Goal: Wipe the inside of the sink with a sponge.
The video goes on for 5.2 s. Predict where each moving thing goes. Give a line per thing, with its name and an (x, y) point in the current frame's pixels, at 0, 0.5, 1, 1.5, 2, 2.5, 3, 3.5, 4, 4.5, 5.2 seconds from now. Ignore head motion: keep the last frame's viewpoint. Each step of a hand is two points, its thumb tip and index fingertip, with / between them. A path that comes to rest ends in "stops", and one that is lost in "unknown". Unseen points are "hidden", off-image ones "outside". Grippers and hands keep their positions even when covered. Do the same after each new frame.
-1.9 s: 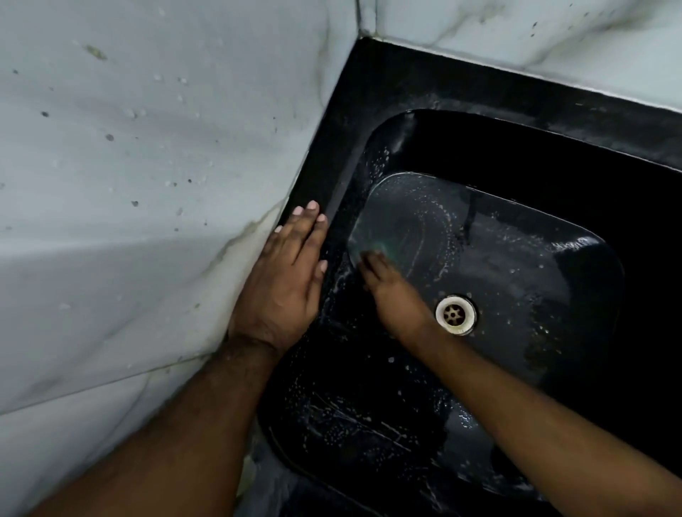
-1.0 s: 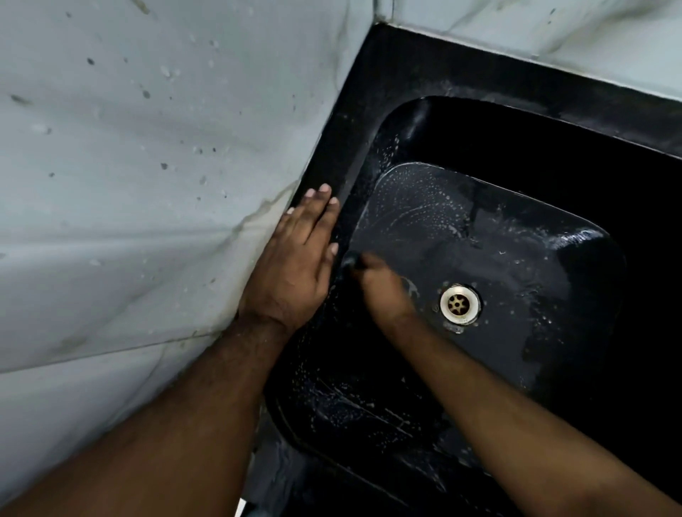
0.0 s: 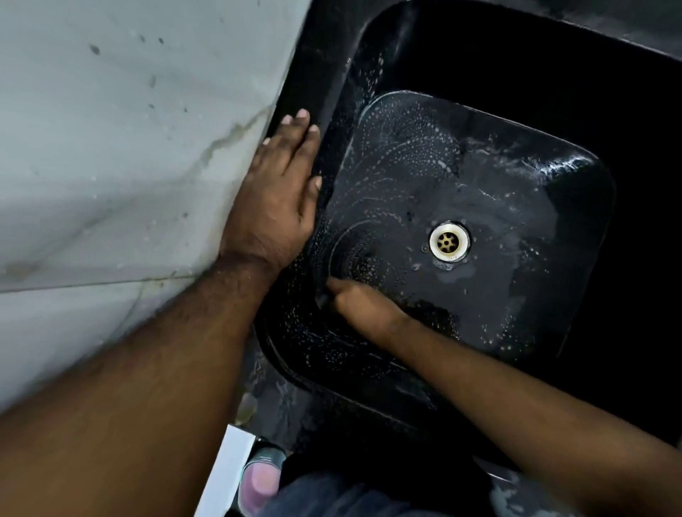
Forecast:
green scouring sponge: (324, 300) (337, 316) (401, 309) (410, 237) (462, 173) (480, 143) (494, 121) (503, 118) (506, 125) (505, 163) (591, 166)
right hand: (337, 300)/(330, 298) (348, 323)/(344, 319) (399, 319)/(406, 314) (420, 250)/(406, 245) (466, 184)/(463, 181) (482, 158)/(486, 155) (501, 149)/(495, 148) (498, 144)/(491, 140) (510, 139)/(506, 142) (514, 184)/(501, 186) (590, 194)/(587, 174)

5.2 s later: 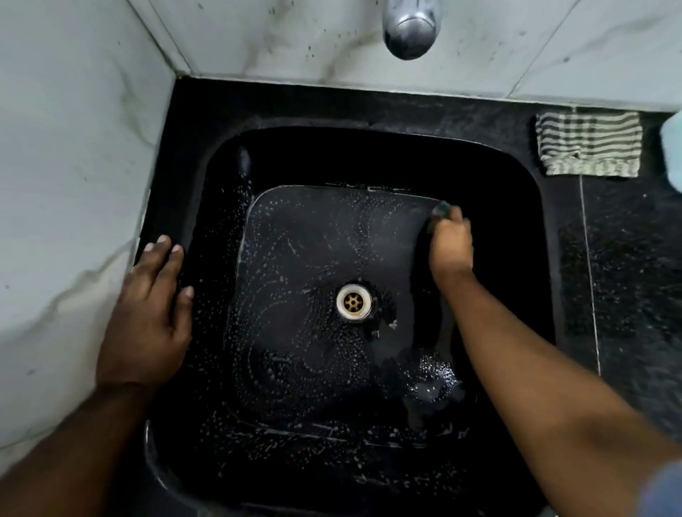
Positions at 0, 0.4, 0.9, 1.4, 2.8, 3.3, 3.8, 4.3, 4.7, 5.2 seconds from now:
green scouring sponge: (441, 212) (433, 262) (413, 253) (424, 242) (378, 322) (380, 352) (401, 331) (400, 351) (402, 377) (438, 411)
right hand: (447, 234)/(442, 218) (447, 278)/(432, 267) (427, 273)/(415, 261) (429, 259)/(423, 259) (394, 330)/(386, 325) (387, 369)/(379, 361) (409, 345)/(399, 334) (415, 357)/(404, 351) (413, 372)/(406, 374) (440, 398)/(440, 393)

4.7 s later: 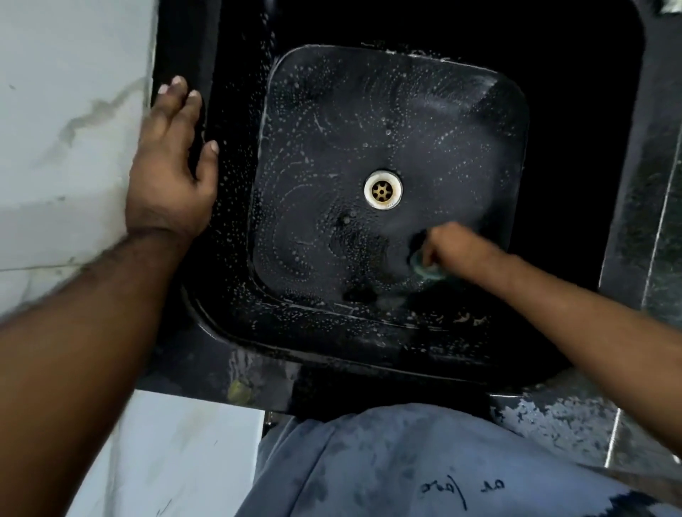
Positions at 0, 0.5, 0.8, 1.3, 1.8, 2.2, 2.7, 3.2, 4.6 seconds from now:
green scouring sponge: (426, 267) (458, 300) (441, 243) (493, 233) (492, 169) (487, 114) (393, 64) (306, 118) outside
left hand: (206, 141)/(188, 92) (208, 142)/(190, 92) (208, 141)/(195, 88) (206, 142)/(189, 94) (211, 142)/(194, 96) (211, 140)/(194, 95) (212, 145)/(198, 97) stops
right hand: (439, 262)/(431, 265) (462, 287)/(463, 285) (466, 251)/(452, 237) (490, 240)/(485, 226) (505, 192)/(489, 171) (499, 138)/(492, 116) (392, 91)/(391, 80) (312, 130)/(314, 124) (338, 18)/outside

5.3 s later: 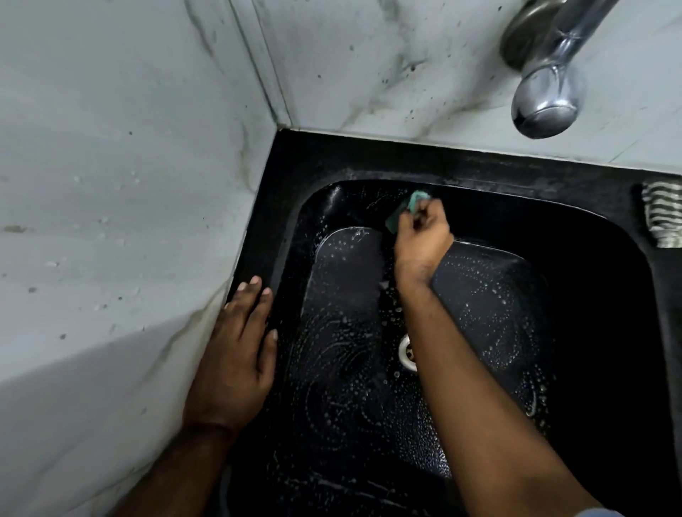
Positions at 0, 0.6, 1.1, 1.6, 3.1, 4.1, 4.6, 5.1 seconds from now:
green scouring sponge: (409, 210) (409, 221) (420, 223) (448, 208) (494, 228) (537, 232) (548, 238) (593, 296)
left hand: (273, 331)/(271, 290) (273, 331)/(270, 291) (273, 332)/(270, 292) (273, 332)/(269, 291) (275, 333)/(268, 292) (274, 333)/(267, 293) (273, 329)/(267, 292) (350, 359)/(330, 315)
right hand: (407, 213)/(412, 209) (412, 218)/(417, 221) (418, 231)/(430, 221) (441, 215)/(453, 209) (509, 238)/(513, 231) (563, 244)/(560, 234) (551, 257)/(558, 247) (600, 298)/(594, 286)

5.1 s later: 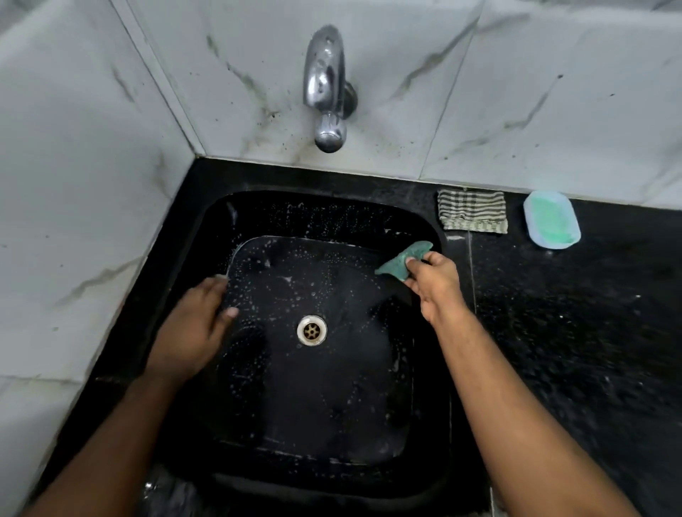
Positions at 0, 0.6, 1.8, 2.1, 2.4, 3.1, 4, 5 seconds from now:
green scouring sponge: (405, 261) (483, 246) (435, 259) (437, 269) (422, 250) (428, 254) (436, 278) (428, 319)
left hand: (230, 309)/(221, 283) (419, 281)/(434, 293) (436, 258)/(443, 270) (428, 277)/(435, 278) (425, 253)/(427, 260) (420, 249)/(430, 254) (432, 289)/(438, 282) (428, 325)/(429, 320)
right hand: (407, 261)/(407, 255) (492, 265)/(483, 256) (464, 266)/(465, 249) (463, 262)/(462, 244) (462, 262)/(462, 244) (459, 261)/(461, 246) (457, 266)/(457, 238) (465, 271)/(457, 244)

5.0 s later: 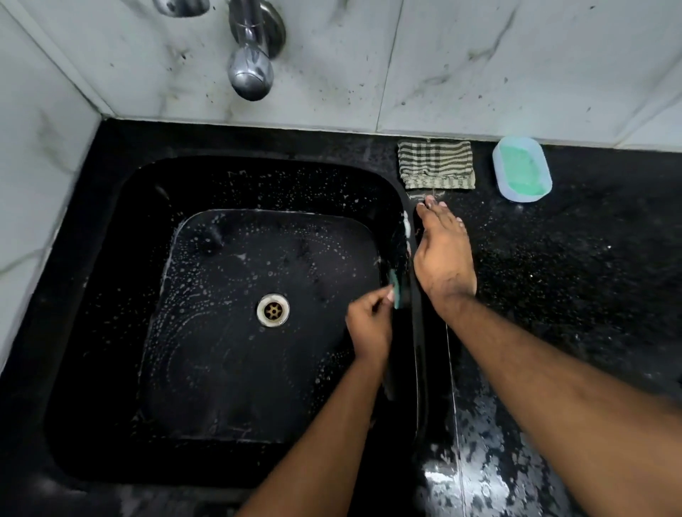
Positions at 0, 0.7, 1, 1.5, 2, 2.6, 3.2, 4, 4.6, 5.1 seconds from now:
green scouring sponge: (394, 289) (403, 308) (389, 292) (392, 356) (399, 360) (395, 325) (389, 381) (393, 418) (389, 422) (377, 450)
left hand: (394, 295)/(395, 290) (399, 313)/(403, 308) (382, 303)/(391, 297) (385, 364)/(392, 358) (397, 364)/(404, 361) (391, 334)/(396, 331) (385, 381)/(390, 384) (389, 414)/(390, 416) (374, 410)/(375, 406) (370, 443)/(373, 436)
right hand: (431, 235)/(422, 204) (427, 288)/(418, 254) (429, 287)/(419, 252) (427, 287)/(420, 252) (427, 288)/(420, 253) (428, 286)/(420, 253) (427, 286)/(421, 252) (433, 336)/(426, 297) (432, 341)/(427, 302) (432, 342)/(427, 302)

